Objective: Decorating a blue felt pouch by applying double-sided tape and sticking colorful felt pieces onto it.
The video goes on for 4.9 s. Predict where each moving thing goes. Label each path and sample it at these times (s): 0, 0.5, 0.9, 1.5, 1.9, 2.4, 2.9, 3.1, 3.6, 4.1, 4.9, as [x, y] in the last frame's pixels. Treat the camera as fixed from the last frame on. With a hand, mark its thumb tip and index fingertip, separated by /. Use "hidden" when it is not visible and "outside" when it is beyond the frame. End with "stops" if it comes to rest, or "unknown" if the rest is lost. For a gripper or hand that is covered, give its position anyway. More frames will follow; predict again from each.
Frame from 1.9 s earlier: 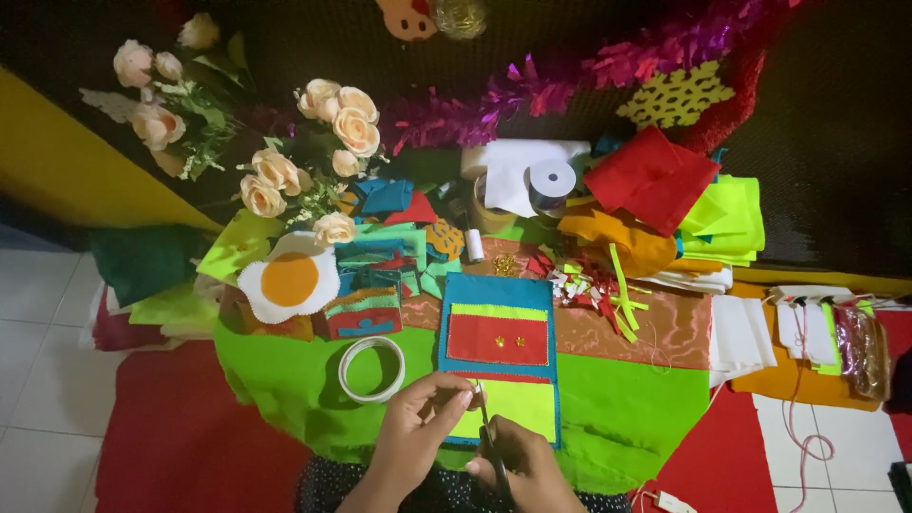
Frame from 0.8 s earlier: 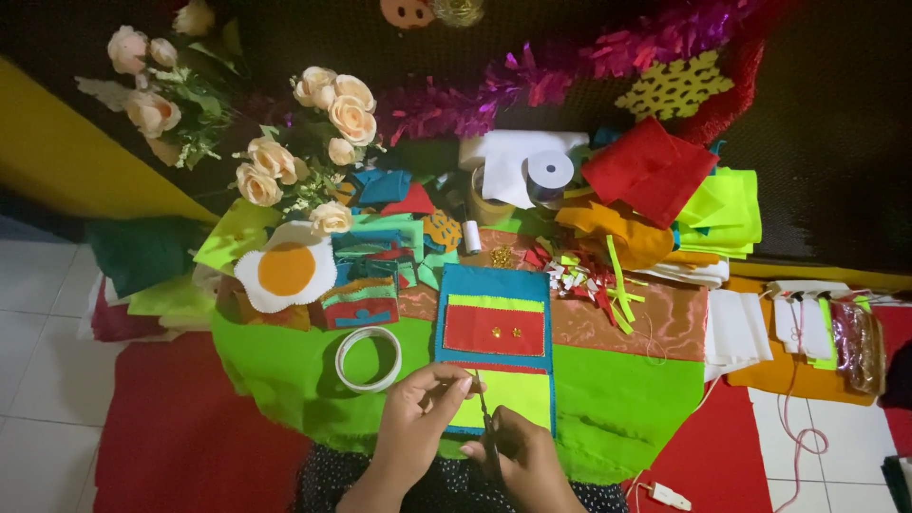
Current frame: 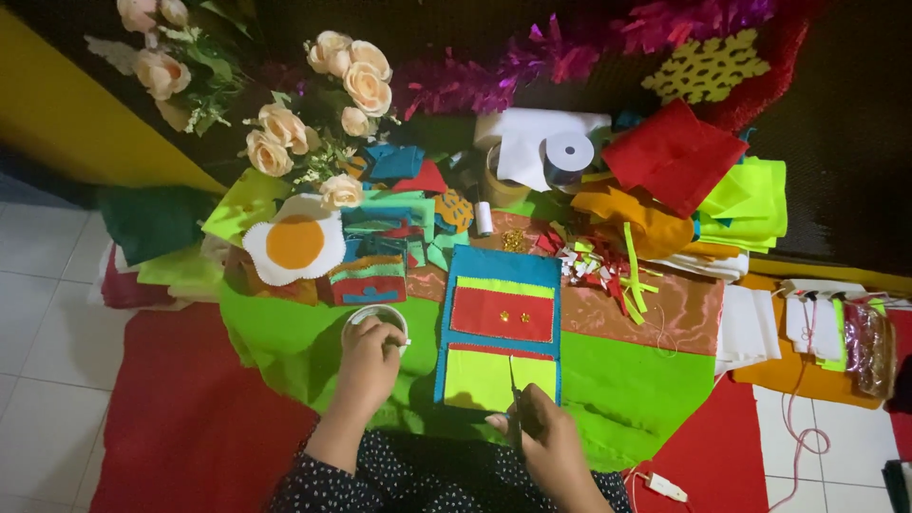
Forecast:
black-handled scissors: [517, 402] [520, 402] [517, 401] [497, 412] [493, 413] [588, 342] [591, 333] stops
small gold sequin ornament: [524, 318] [524, 318] [524, 318] [524, 318] [524, 318] [524, 318] [524, 318] [524, 318] [524, 318] [517, 327] [502, 344]
small piece of white double-sided tape: hidden hidden hidden [471, 380] [465, 386] [461, 350] [497, 348] [496, 345] [495, 349] [505, 332] [522, 301]
left hand: [393, 351]/[403, 349] [390, 347]/[397, 344] [391, 344]/[396, 340] [465, 371]/[465, 378] [467, 377]/[463, 382] [446, 358]/[464, 353] [482, 384]/[501, 343] [485, 385]/[499, 341] [492, 401]/[489, 348] [473, 381]/[476, 348] [493, 363]/[501, 330]
right hand: [486, 419]/[512, 425] [490, 418]/[511, 423] [489, 419]/[512, 425] [482, 433]/[509, 392] [481, 442]/[507, 401] [587, 375]/[610, 343] [505, 360]/[495, 363] [506, 354]/[497, 359] [504, 357]/[502, 363] [529, 327]/[536, 306] [515, 345]/[520, 307]

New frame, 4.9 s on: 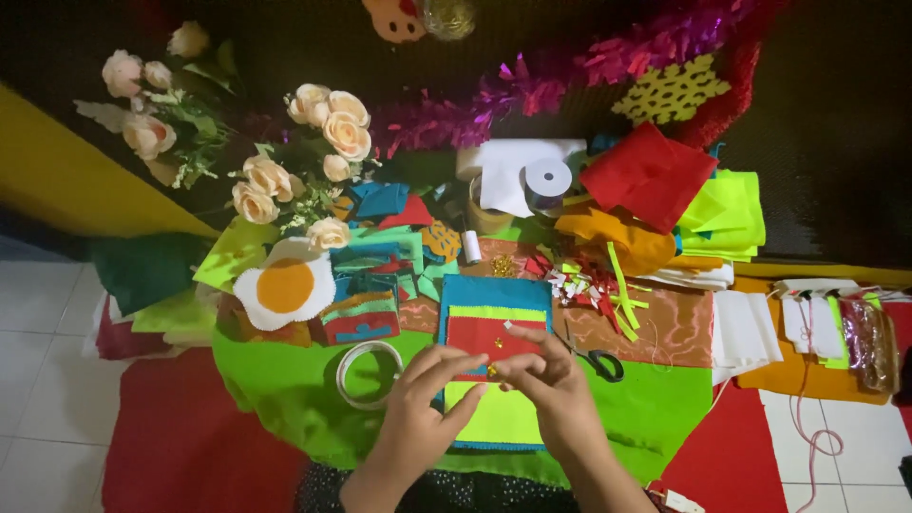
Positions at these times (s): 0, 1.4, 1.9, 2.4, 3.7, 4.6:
small gold sequin ornament: [492, 370] [480, 392] [483, 394] [493, 400] [491, 393] [490, 392]
small piece of white double-sided tape: [509, 325] [502, 366] [500, 390] [495, 400] hidden hidden
left hand: [482, 392]/[487, 358] [482, 409]/[477, 384] [482, 410]/[477, 388] [491, 413]/[486, 390] [486, 411]/[487, 386] [485, 405]/[485, 385]
right hand: [504, 370]/[508, 331] [515, 399]/[502, 374] [515, 413]/[503, 398] [507, 413]/[506, 415] [510, 414]/[504, 402] [504, 412]/[503, 398]

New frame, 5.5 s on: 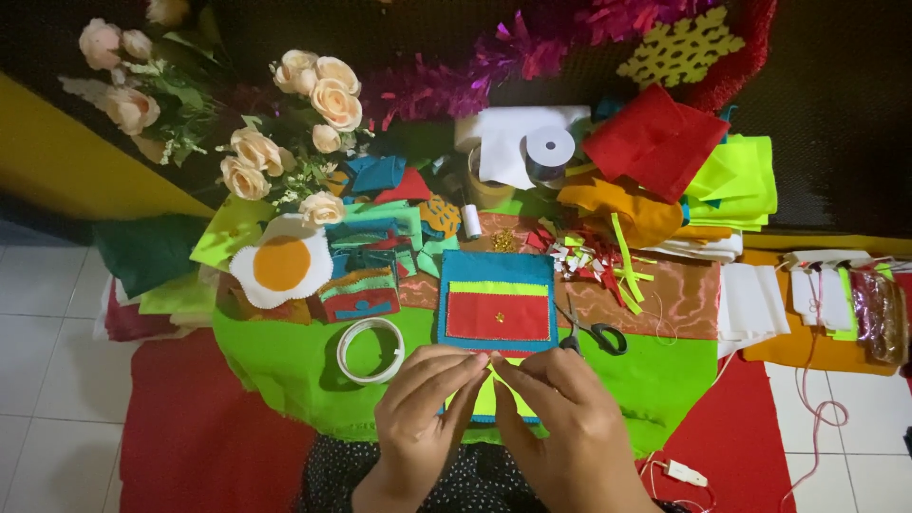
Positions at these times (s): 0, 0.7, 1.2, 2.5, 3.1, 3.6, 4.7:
small gold sequin ornament: [490, 365] [491, 371] [491, 375] [500, 384] [497, 390] [496, 382] [505, 386]
left hand: [488, 377]/[486, 357] [486, 372]/[482, 350] [489, 391]/[488, 369] [500, 395]/[497, 378] [505, 403]/[502, 381] [501, 403]/[494, 377] [497, 395]/[504, 384]
right hand: [506, 399]/[497, 372] [495, 405]/[490, 375] [516, 384]/[508, 383] [513, 390]/[509, 392] [507, 390]/[507, 390] [509, 381]/[504, 390] [514, 392]/[511, 391]

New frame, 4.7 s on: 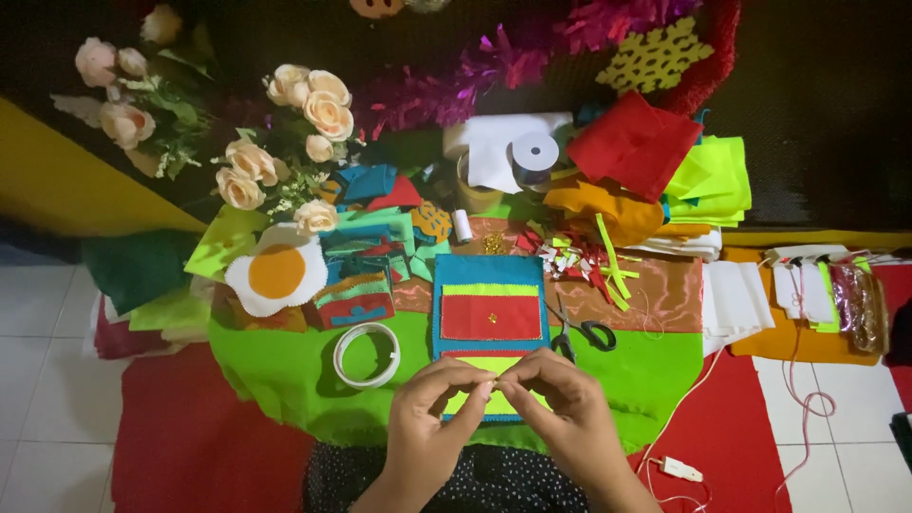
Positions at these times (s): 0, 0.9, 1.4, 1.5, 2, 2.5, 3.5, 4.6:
small gold sequin ornament: [496, 386] [494, 409] [492, 408] [491, 407] [490, 406] [490, 405] [492, 402] hidden
left hand: [488, 395]/[495, 384] [490, 412]/[494, 391] stops
right hand: [505, 392]/[502, 392] [497, 407]/[498, 407] [501, 410]/[499, 406] [500, 412]/[498, 405] [502, 408]/[497, 408] [499, 399]/[499, 394] [504, 416]/[501, 402] [502, 423]/[497, 407]

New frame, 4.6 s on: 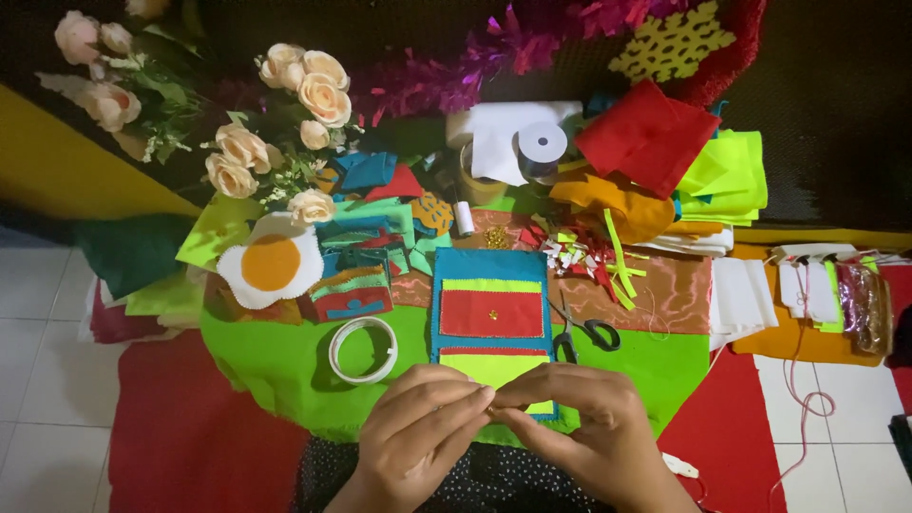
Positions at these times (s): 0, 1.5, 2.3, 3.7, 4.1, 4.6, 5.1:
left hand: [491, 413]/[491, 393] [488, 410]/[485, 395] [484, 407]/[484, 396] [495, 431]/[485, 397] [480, 410]/[481, 408] [474, 412]/[475, 406] [472, 408]/[476, 403]
right hand: [504, 426]/[499, 410] [500, 419]/[497, 408] [496, 415]/[493, 410] [499, 406]/[506, 407] [497, 404]/[497, 403] stops

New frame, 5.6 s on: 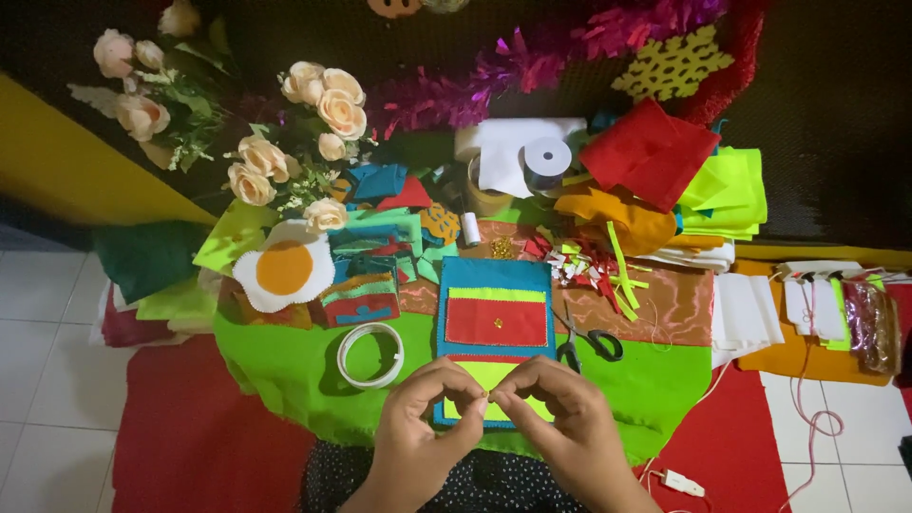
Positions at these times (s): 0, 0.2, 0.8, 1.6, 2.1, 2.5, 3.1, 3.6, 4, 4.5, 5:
left hand: [480, 412]/[479, 407] [479, 412]/[480, 406] [480, 407]/[478, 396] [488, 405]/[485, 390] stops

